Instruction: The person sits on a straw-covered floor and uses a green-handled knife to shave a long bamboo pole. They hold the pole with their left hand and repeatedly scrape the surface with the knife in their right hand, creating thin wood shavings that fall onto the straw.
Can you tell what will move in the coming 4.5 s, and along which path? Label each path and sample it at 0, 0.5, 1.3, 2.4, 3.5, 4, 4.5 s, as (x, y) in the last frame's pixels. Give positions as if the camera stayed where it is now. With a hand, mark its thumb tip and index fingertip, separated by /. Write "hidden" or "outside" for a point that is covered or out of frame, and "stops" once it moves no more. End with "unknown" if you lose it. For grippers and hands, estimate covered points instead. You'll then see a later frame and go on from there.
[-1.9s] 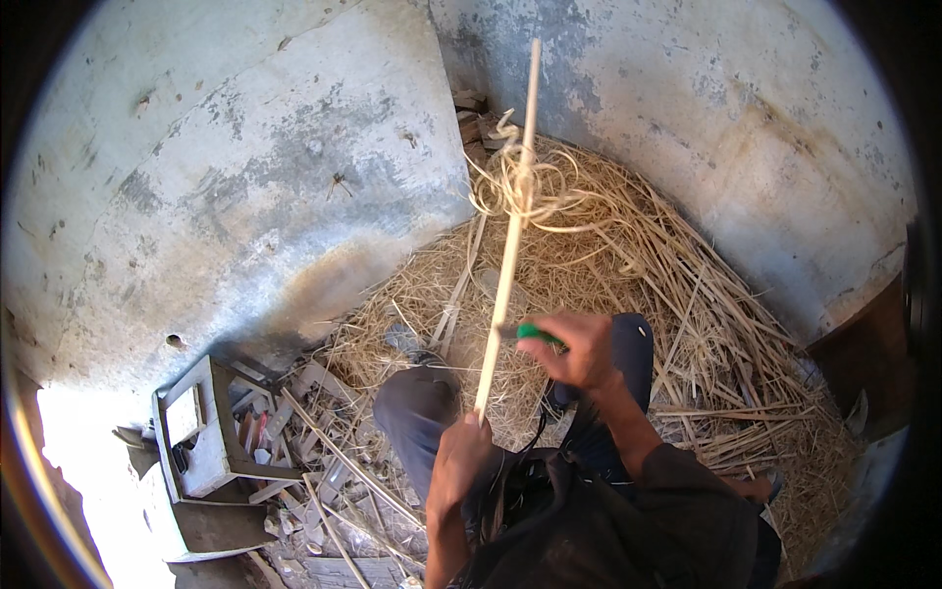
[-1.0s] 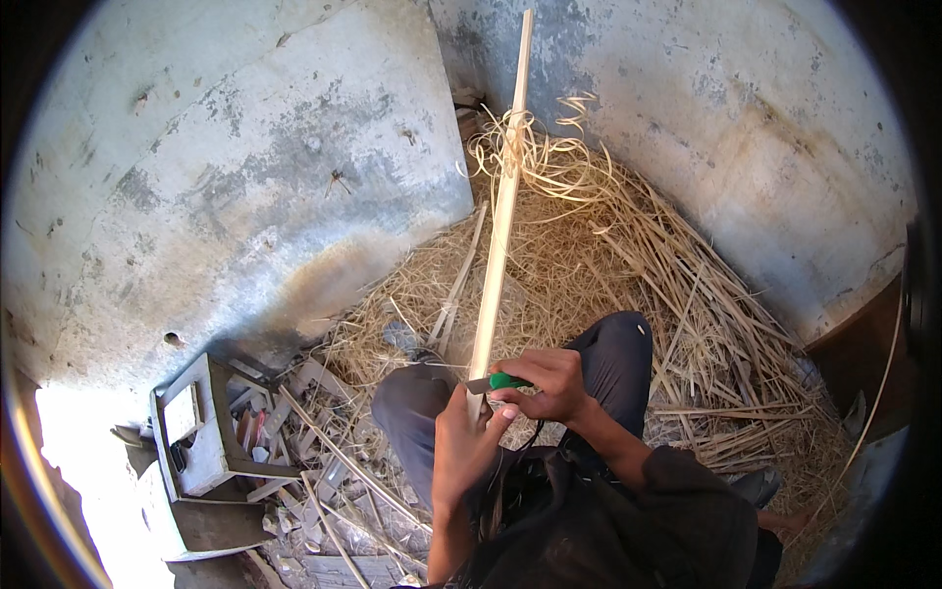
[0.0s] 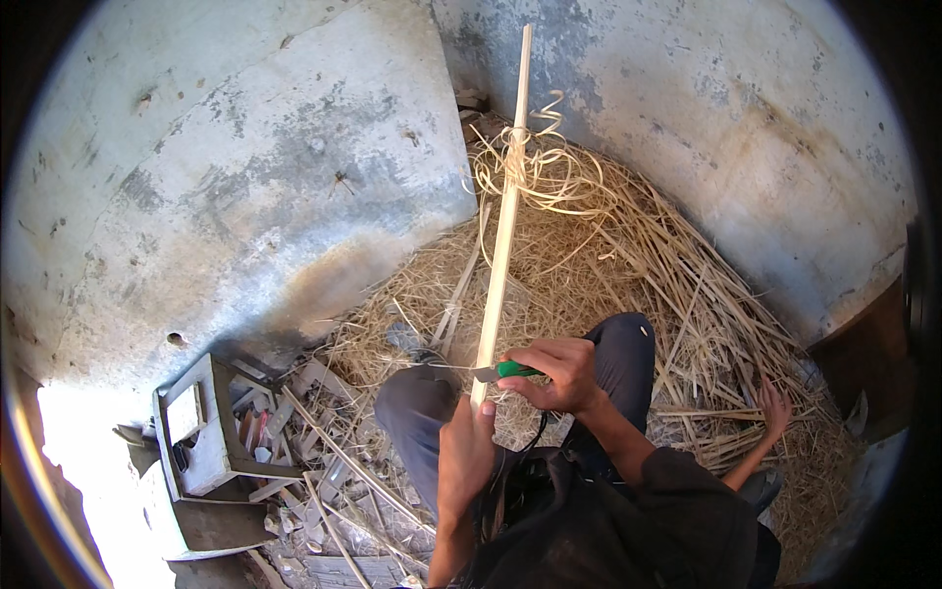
long split bamboo pole: (505, 227) (509, 238) (520, 259) (496, 253) (485, 206) (486, 194) (478, 197)
green-handled knife: (506, 370) (516, 346) (538, 309) (530, 337) (525, 329) (498, 370) (501, 360)
left hand: (482, 403)/(487, 410) (483, 415)/(483, 428) (490, 436)/(484, 448) (479, 416)/(473, 424) (463, 405)/(476, 412) (474, 394)/(485, 394) (476, 395)/(491, 399)
right hand: (497, 384)/(511, 359) (510, 356)/(520, 335) (527, 318)/(537, 300) (514, 340)/(493, 339) (512, 343)/(508, 314) (494, 385)/(494, 356) (499, 377)/(500, 346)

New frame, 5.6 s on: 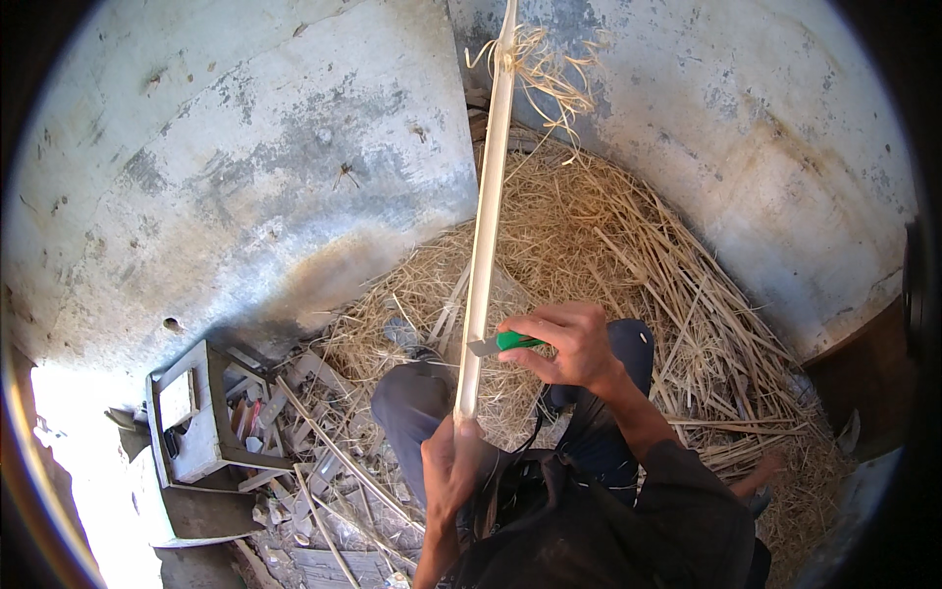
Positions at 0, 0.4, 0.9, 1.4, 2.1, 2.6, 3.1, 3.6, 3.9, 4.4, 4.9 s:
long split bamboo pole: (489, 208) (485, 210) (530, 229) (483, 216) (486, 222) (509, 233) (516, 219) (499, 217) (531, 232) (479, 211) (479, 212)
green-handled knife: (506, 342) (505, 343) (564, 253) (507, 358) (519, 320) (555, 292) (506, 370) (499, 380) (543, 314) (488, 403) (490, 395)
left hand: (464, 422)/(477, 435) (463, 427)/(480, 439) (481, 460)/(492, 473) (461, 438)/(469, 449) (465, 453)/(467, 468) (468, 462)/(471, 470) (466, 448)/(468, 445) (473, 444)/(477, 456) (481, 463)/(484, 473) (463, 437)/(478, 446) (464, 434)/(478, 446)
right hand: (502, 355)/(509, 329) (502, 357)/(508, 330) (550, 271)/(557, 250) (499, 375)/(506, 344) (508, 336)/(517, 307) (544, 301)/(548, 290) (497, 386)/(504, 357) (490, 394)/(500, 363) (525, 332)/(535, 307) (481, 421)/(488, 391) (483, 408)/(491, 377)

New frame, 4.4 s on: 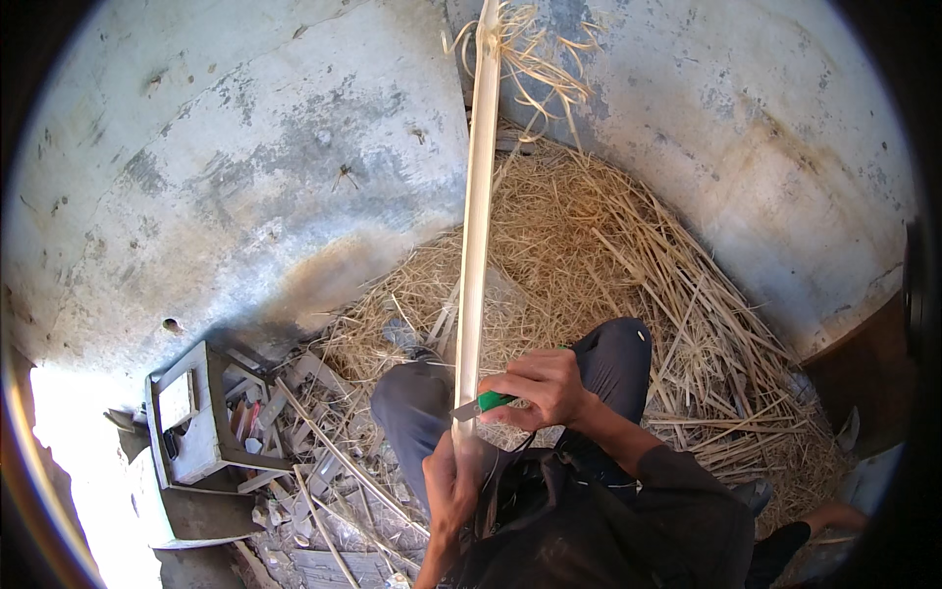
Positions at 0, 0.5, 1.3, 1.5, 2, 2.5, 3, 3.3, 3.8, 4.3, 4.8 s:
long split bamboo pole: (477, 211) (477, 211) (487, 220) (490, 223) (501, 234) (531, 273) (499, 244) (456, 204) (498, 193) (521, 202) (501, 195)
green-handled knife: (487, 401) (489, 392) (494, 381) (496, 377) (507, 340) (562, 239) (566, 240) (529, 336) (493, 375) (535, 314) (497, 371)
left hand: (463, 435)/(477, 444) (464, 432)/(478, 444) (466, 449)/(480, 462) (466, 453)/(479, 467) (464, 466)/(478, 485) (466, 493)/(477, 507) (445, 464)/(459, 475) (446, 413)/(463, 405) (463, 400)/(474, 386) (470, 412)/(483, 411) (468, 403)/(474, 384)
right hand: (481, 419)/(487, 389) (483, 406)/(490, 375) (487, 395)/(497, 364) (490, 391)/(500, 359) (494, 358)/(505, 330) (548, 244)/(557, 226) (569, 245)/(558, 234) (521, 345)/(522, 326) (490, 392)/(495, 358) (519, 330)/(531, 302) (493, 384)/(498, 354)

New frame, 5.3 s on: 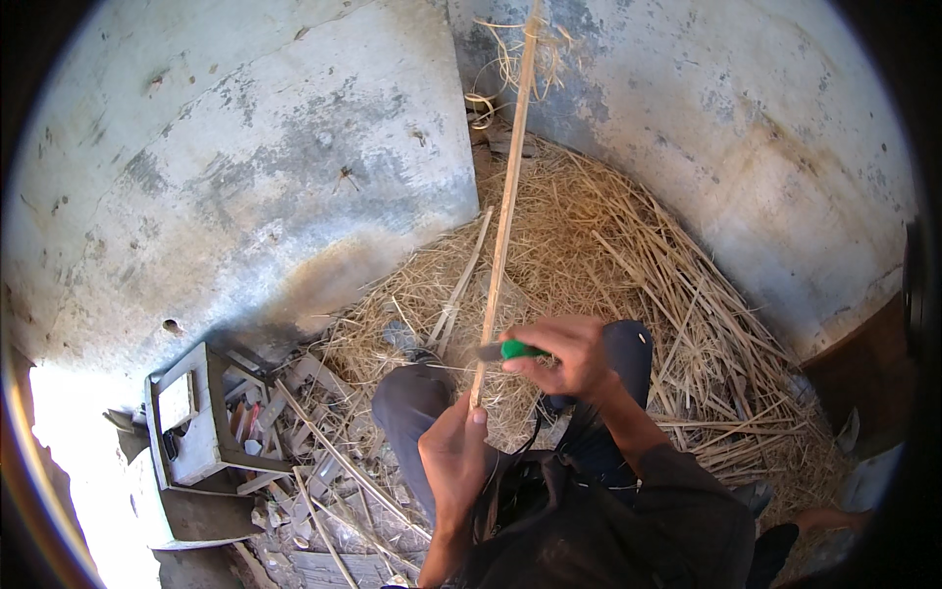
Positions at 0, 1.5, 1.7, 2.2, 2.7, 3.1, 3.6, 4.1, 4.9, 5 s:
long split bamboo pole: (508, 202) (498, 211) (497, 217) (495, 225) (501, 239) (548, 307) (445, 251) (509, 227) (498, 196) (496, 196)
green-handled knife: (511, 350) hidden (507, 338) (505, 336) (512, 317) (604, 200) (534, 281) (538, 296) (490, 384) (490, 383)
left hand: (478, 410)/(472, 387) (460, 432)/(453, 413) (457, 444)/(456, 423) (452, 457)/(451, 439) (456, 470)/(455, 452) (467, 499)/(464, 483) (433, 442)/(453, 438) (463, 428)/(489, 431) (506, 406)/(470, 403) (502, 403)/(467, 401)

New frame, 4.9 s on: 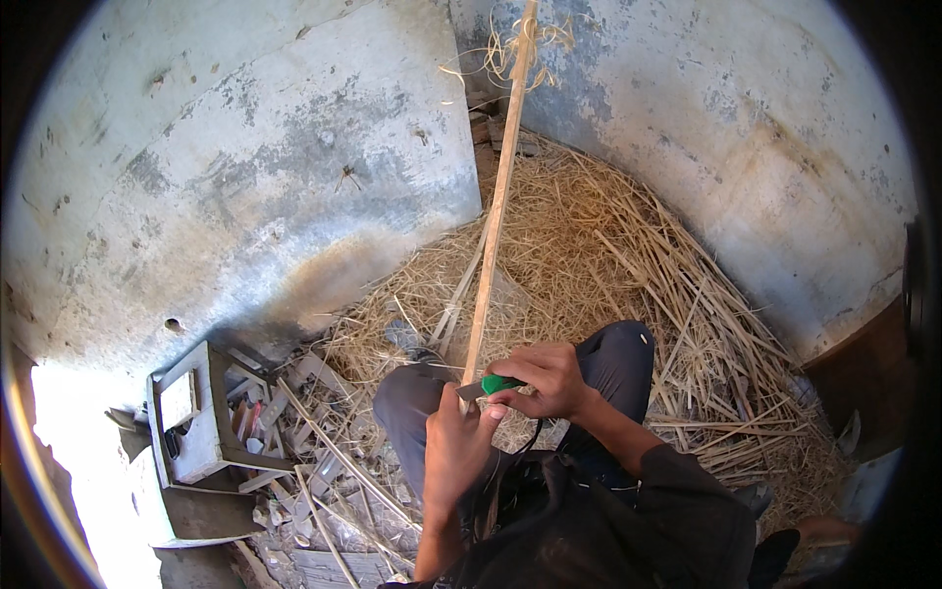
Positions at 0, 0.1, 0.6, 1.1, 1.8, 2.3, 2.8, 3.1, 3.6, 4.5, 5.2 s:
long split bamboo pole: (500, 196) (499, 196) (499, 195) (542, 216) (486, 200) (510, 203) (541, 216) (520, 211) stops
green-handled knife: (492, 384) (491, 383) (495, 371) (581, 268) (506, 385) (503, 381) (544, 317) (503, 379) (504, 373) (512, 370) (505, 384)
left hand: (508, 406)/(472, 403) (503, 403)/(468, 401) (464, 393)/(466, 402) (479, 424)/(477, 434) (478, 405)/(478, 406) (478, 407)/(479, 412) (484, 425)/(485, 439) (479, 417)/(481, 428) (474, 416)/(483, 430) (482, 430)/(480, 440) (479, 416)/(491, 426)
right hand: (485, 399)/(493, 371) (487, 398)/(493, 371) (490, 386)/(498, 358) (570, 275)/(570, 268) (495, 401)/(506, 375) (494, 396)/(504, 368) (527, 330)/(540, 311) (497, 394)/(507, 369) (497, 385)/(510, 359) (502, 383)/(513, 360) (498, 397)/(512, 372)

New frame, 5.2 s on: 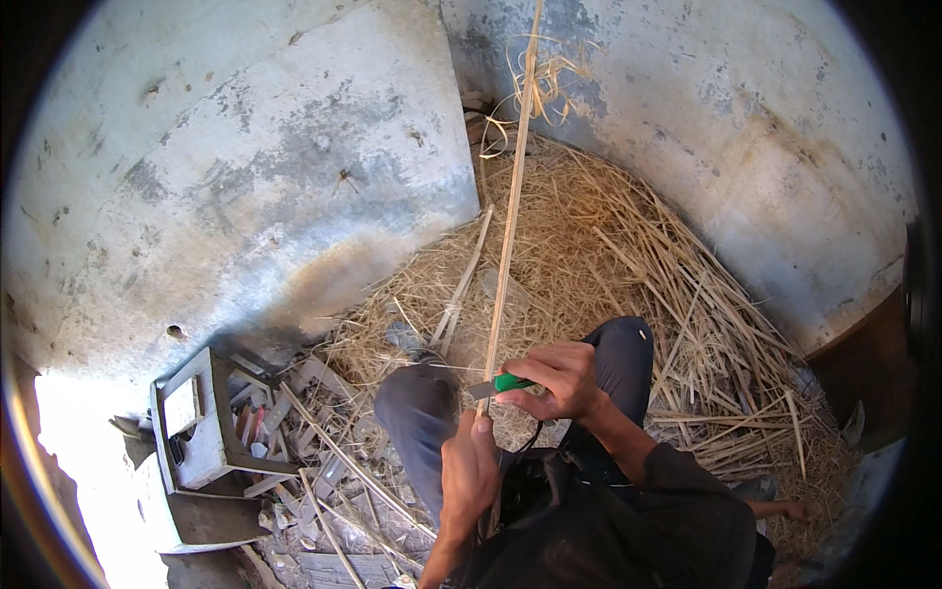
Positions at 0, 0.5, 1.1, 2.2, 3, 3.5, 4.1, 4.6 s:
long split bamboo pole: (512, 211) (539, 243) (506, 214) (512, 218) (500, 216) (513, 229) (511, 219) (526, 228)
green-handled knife: (503, 383) (562, 279) (504, 377) (506, 385) (503, 373) (536, 309) (522, 334) (536, 321)
left hand: (478, 415)/(491, 425) (485, 446)/(488, 458) (472, 425)/(474, 437) (476, 429)/(475, 436) (469, 429)/(470, 440) (476, 439)/(471, 451) (477, 402)/(487, 390) (477, 413)/(482, 405)
right hand: (496, 396)/(510, 371) (548, 288)/(558, 277) (496, 391)/(508, 364) (498, 397)/(509, 370) (494, 388)/(506, 361) (523, 319)/(534, 301) (512, 345)/(525, 326) (524, 333)/(540, 317)

